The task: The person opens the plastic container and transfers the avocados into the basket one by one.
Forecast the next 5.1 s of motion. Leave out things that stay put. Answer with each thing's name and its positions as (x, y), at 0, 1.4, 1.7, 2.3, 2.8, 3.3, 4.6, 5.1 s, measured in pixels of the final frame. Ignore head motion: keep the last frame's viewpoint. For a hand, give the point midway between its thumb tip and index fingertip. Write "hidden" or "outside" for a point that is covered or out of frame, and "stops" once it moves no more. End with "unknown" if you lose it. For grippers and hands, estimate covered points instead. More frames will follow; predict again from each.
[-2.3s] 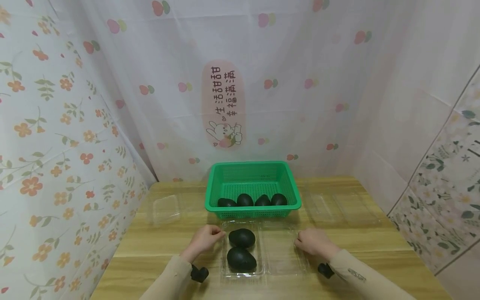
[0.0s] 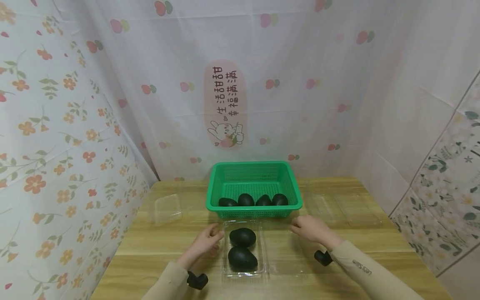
right hand: (297, 231) (245, 239) (240, 247) (237, 254) (236, 259) (237, 259) (237, 258) (238, 255)

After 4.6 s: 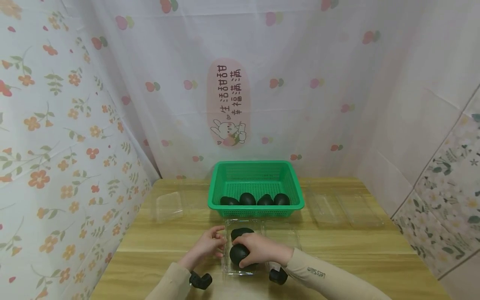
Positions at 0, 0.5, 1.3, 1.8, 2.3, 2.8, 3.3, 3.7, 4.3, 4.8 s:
dark green avocado: (242, 255) (243, 252) (246, 241) (251, 232) (255, 224) (257, 213) (258, 203) (259, 196) (258, 187) (257, 182)
right hand: (238, 257) (240, 254) (243, 242) (248, 233) (252, 225) (253, 213) (255, 202) (256, 195) (256, 186) (254, 180)

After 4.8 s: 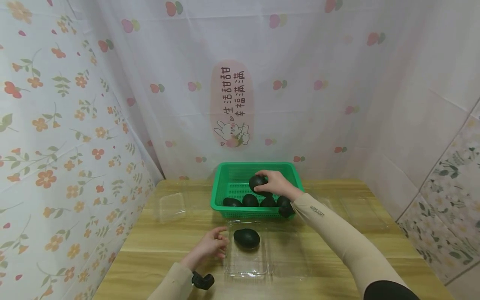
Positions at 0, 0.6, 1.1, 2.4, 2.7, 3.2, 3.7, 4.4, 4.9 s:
dark green avocado: (259, 183) (261, 181) (261, 182) (263, 185) (263, 185) (262, 186) (264, 188) (261, 190) (256, 193)

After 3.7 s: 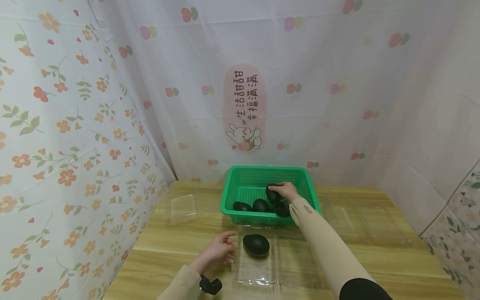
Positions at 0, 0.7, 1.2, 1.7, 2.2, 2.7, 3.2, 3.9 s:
right hand: (277, 186) (274, 188) (272, 192) (271, 194) (270, 189) (264, 196) (256, 230) (250, 244)

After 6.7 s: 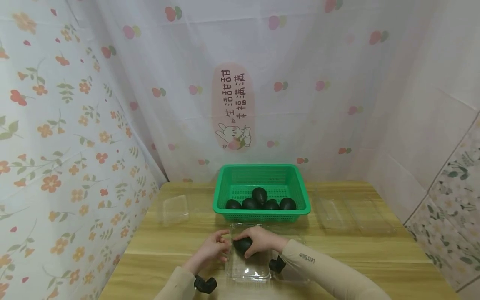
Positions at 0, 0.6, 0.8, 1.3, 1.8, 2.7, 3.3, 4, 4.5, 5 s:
dark green avocado: (245, 246) (245, 244) (245, 242) (245, 239) (246, 234) (246, 228) (247, 223) (248, 216) (249, 213) (251, 209)
right hand: (242, 250) (242, 248) (242, 246) (243, 242) (244, 238) (242, 231) (244, 226) (245, 218) (246, 215) (248, 210)

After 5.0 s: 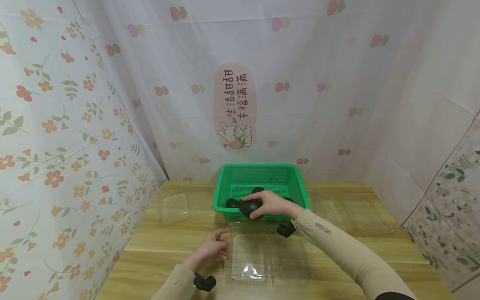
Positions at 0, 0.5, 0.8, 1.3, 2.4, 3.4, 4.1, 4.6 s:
dark green avocado: (251, 208) (252, 204) (254, 203) (258, 198) (266, 190) (274, 184) stops
right hand: (248, 209) (249, 207) (251, 204) (256, 199) (264, 189) (271, 183) stops

